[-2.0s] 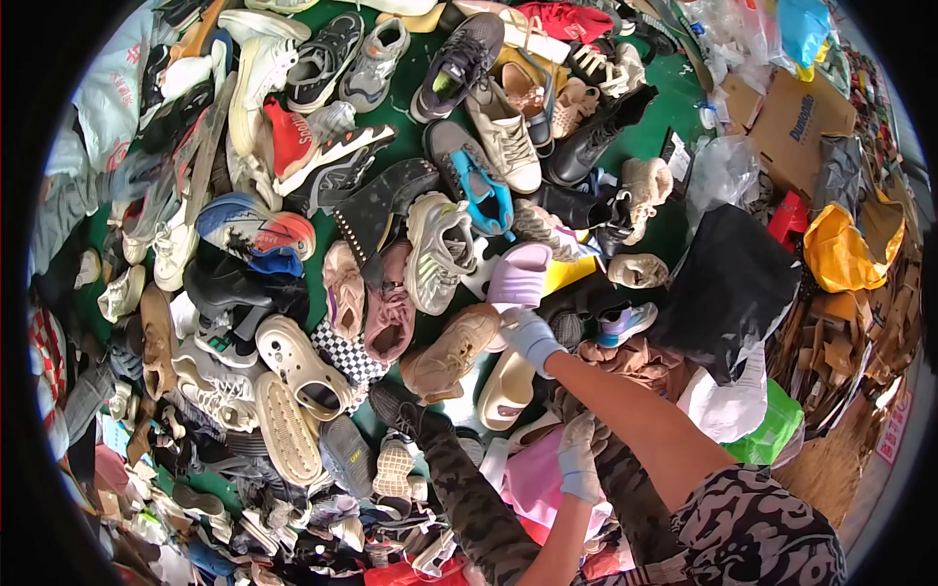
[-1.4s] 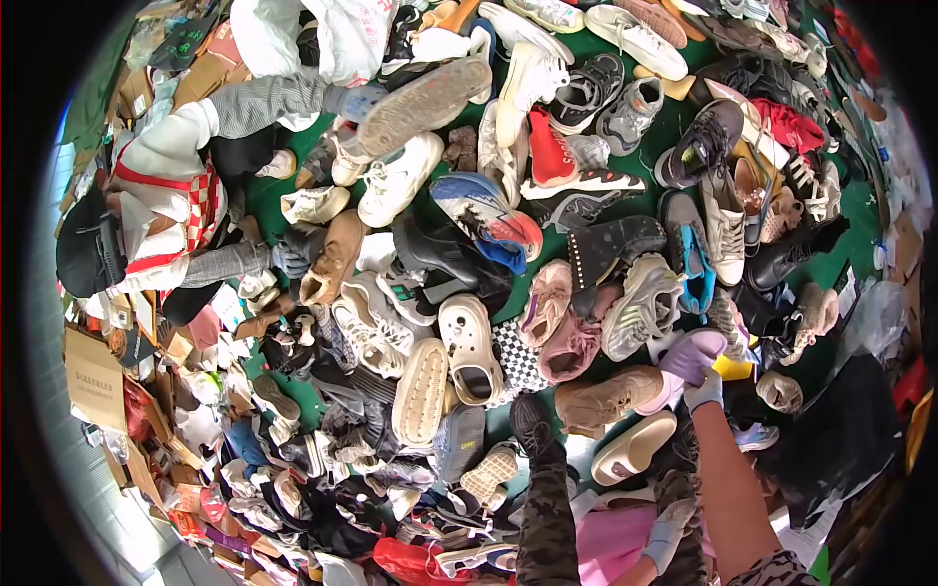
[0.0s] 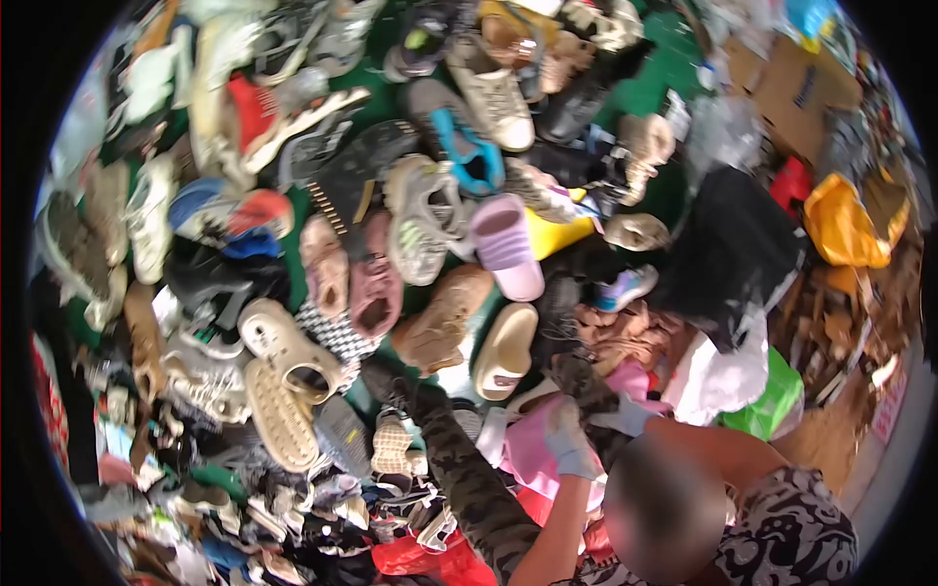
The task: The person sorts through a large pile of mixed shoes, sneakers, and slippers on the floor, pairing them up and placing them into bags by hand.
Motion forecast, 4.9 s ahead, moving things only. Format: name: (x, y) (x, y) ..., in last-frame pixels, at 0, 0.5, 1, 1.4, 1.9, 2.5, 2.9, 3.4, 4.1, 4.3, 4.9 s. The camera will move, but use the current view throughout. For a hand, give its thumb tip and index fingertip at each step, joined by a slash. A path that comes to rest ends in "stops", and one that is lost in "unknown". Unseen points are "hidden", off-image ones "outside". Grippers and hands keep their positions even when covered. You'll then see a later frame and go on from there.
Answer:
black ankle boot: (580, 264) (580, 264) (580, 264) (570, 266) (590, 331) (581, 481) (615, 520) (714, 581) outside outside outside
left hand: (573, 404)/(572, 398) (586, 405)/(583, 403) (592, 409)/(588, 406) (569, 417)/(567, 416) (555, 419)/(550, 414) outside/(605, 560) outside unknown
right hand: (593, 420)/(616, 399) (577, 397)/(601, 377) (576, 388)/(597, 377) (617, 268)/(616, 246) (637, 350)/(639, 345) (674, 559)/(669, 534) (699, 578)/(691, 562) unknown

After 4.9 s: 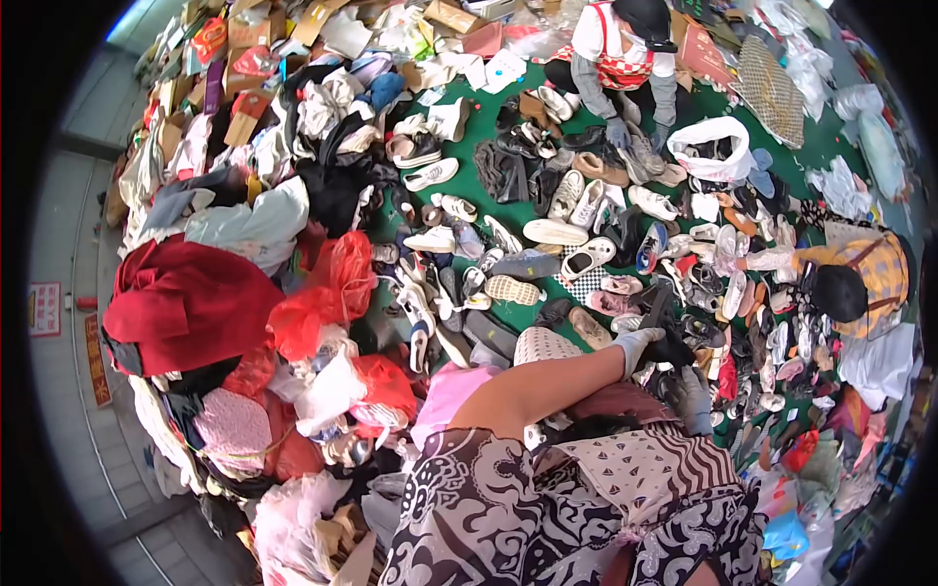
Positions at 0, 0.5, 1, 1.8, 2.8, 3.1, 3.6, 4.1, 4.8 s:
black ankle boot: (664, 325) (658, 315) (647, 379) (652, 362) (652, 362) (646, 360) (640, 358) (640, 356) (643, 364)
left hand: (660, 331)/(657, 330) (647, 319)/(635, 320) (540, 232)/(511, 211) (530, 214)/(502, 197) (527, 302)/(519, 298) (492, 345)/(487, 346) (506, 353)/(503, 351) (501, 389)/(499, 389) (502, 374)/(506, 376)
right hand: (687, 369)/(689, 362) (675, 350)/(677, 343) (665, 382)/(668, 373) (664, 386)/(670, 373) (660, 385)/(667, 372) (656, 382)/(661, 369) (655, 379)/(659, 368) (655, 376)/(658, 364) (656, 385)/(659, 373)

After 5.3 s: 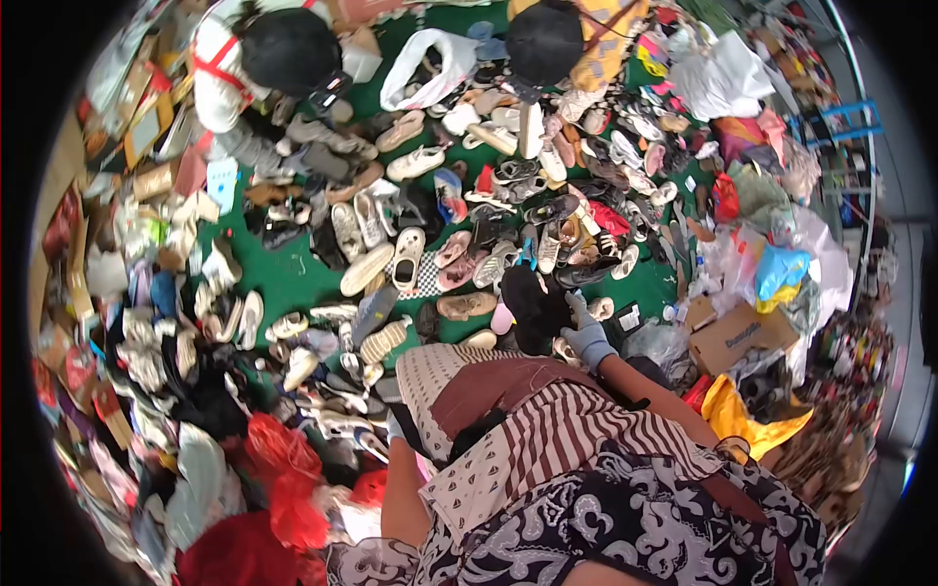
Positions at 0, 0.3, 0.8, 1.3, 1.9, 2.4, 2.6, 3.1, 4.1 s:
black ankle boot: (535, 309) (585, 346) (592, 422) (586, 407) (579, 402) (575, 405) (577, 408) (573, 406) (586, 404)
left hand: (405, 400)/(405, 397) (385, 374)/(382, 372) (669, 262)/(649, 157) unknown
right hand: (567, 331)/(571, 295) (602, 367)/(609, 340) (594, 445)/(599, 427) (585, 440)/(589, 432) (576, 423)/(585, 413) (572, 430)/(580, 418) (578, 433)/(585, 421) (571, 434)/(576, 426) (583, 427)/(589, 420)

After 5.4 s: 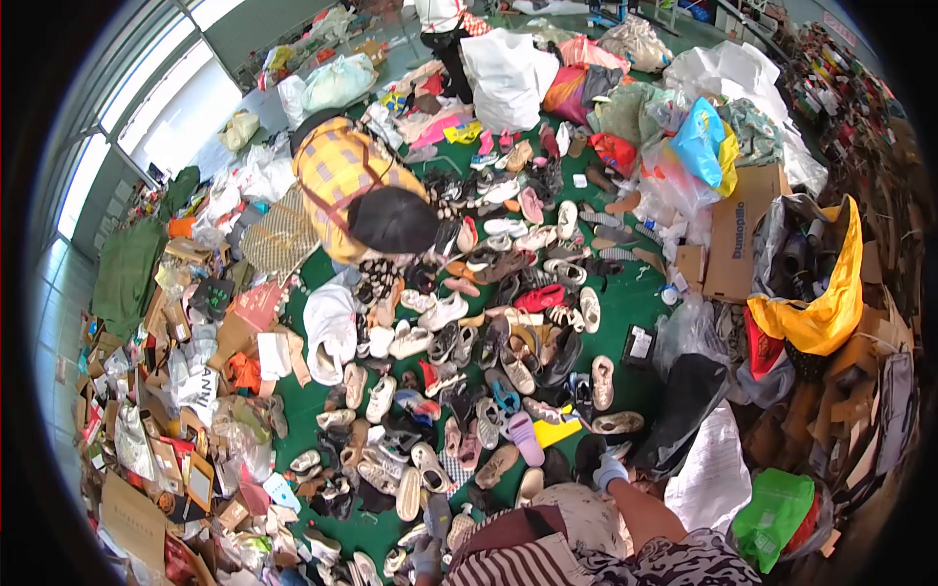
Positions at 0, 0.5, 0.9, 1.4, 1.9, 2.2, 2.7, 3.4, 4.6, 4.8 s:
black ankle boot: (591, 459) (584, 458) (582, 460) (582, 461) (583, 462) (576, 461) (561, 465) (555, 469) (565, 466) (565, 464)
left hand: (438, 538)/(431, 536) (440, 541)/(439, 540) (437, 543)/(437, 542) (441, 547)/(440, 545) (436, 544)/(435, 542) (435, 551)/(435, 549) (434, 552)/(435, 551) (432, 547)/(434, 547) (423, 555)/(426, 554) (421, 543)/(424, 541)
right hand: (599, 472)/(602, 458) (597, 476)/(603, 461) (596, 473)/(600, 457) (595, 474)/(599, 458) (600, 472)/(601, 458) (594, 471)/(595, 457) (583, 472)/(581, 459) (580, 478)/(572, 462) (581, 475)/(584, 459) (580, 475)/(584, 459)

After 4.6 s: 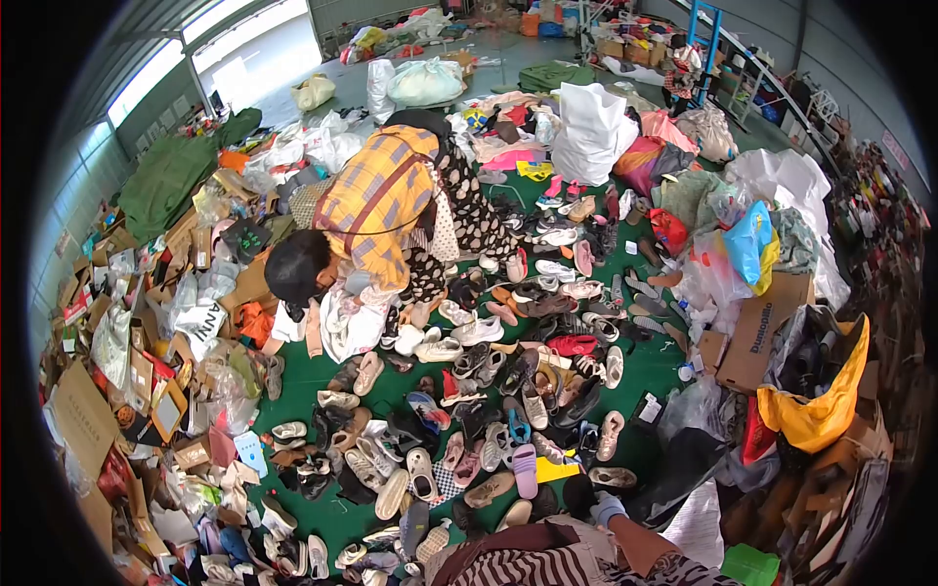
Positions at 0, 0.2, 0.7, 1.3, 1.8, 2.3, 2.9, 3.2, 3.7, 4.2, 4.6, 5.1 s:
black ankle boot: (579, 497) (580, 495) (590, 497) (612, 480) (607, 479) (617, 528) (595, 502) (597, 500) (586, 501) (582, 501) (584, 501) (572, 501)
left hand: (418, 556)/(420, 555) (423, 543)/(424, 542) (421, 551)/(422, 550) (459, 523)/(458, 523) (459, 535)/(458, 533) (459, 525)/(457, 525) (456, 524)/(455, 523) (445, 535)/(444, 534) (441, 546)/(441, 545) (437, 564)/(438, 565) (435, 557)/(437, 558) (444, 570)/(446, 571)
right hand: (593, 508)/(597, 494) (593, 507)/(597, 493) (603, 510)/(608, 495) (623, 492)/(624, 482) (625, 495)/(626, 483) (626, 533)/(632, 527) (609, 517)/(613, 509) (601, 518)/(606, 508) (599, 515)/(603, 503) (598, 518)/(599, 504) (606, 517)/(606, 503) (596, 510)/(592, 498)

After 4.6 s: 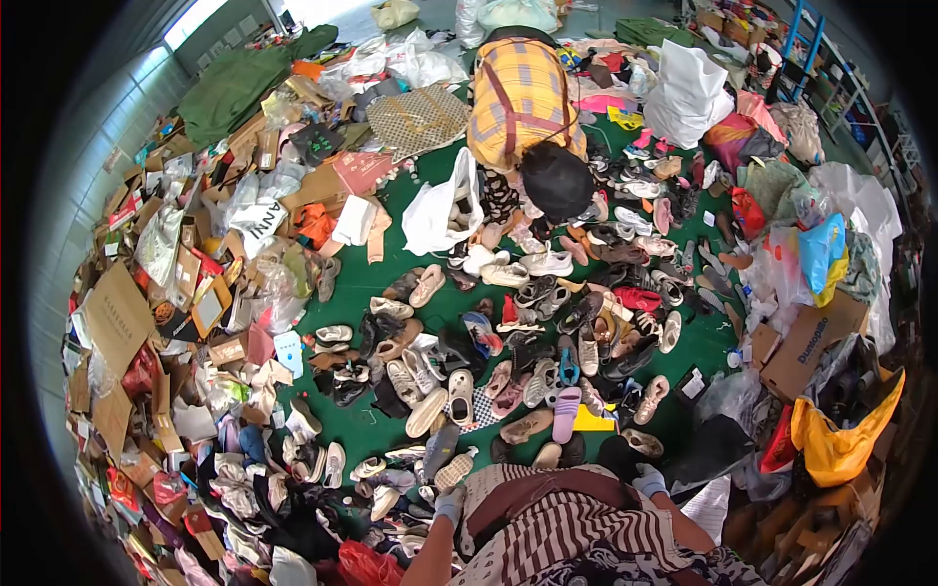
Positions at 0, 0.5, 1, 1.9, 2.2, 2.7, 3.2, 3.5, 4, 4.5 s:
black ankle boot: (620, 459) (623, 452) (602, 424) (538, 415) (548, 421) hidden hidden hidden hidden (392, 402)
left hand: (465, 486)/(464, 487) (468, 502)/(470, 502) (464, 508)/(462, 510) (453, 508)/(458, 511) (461, 511)/(465, 512) (466, 545)/(468, 545) (381, 537)/(386, 536) (381, 531)/(388, 532) (233, 437)/(238, 440) (280, 427)/(280, 424)
right hand: (636, 481)/(640, 467) (634, 470)/(633, 457) (597, 442)/(596, 423) (605, 449)/(605, 441) (593, 454)/(593, 448) (558, 436)/(559, 429) (472, 427)/(477, 421) (416, 420)/(424, 414) (333, 401)/(340, 399) (327, 408)/(334, 408)

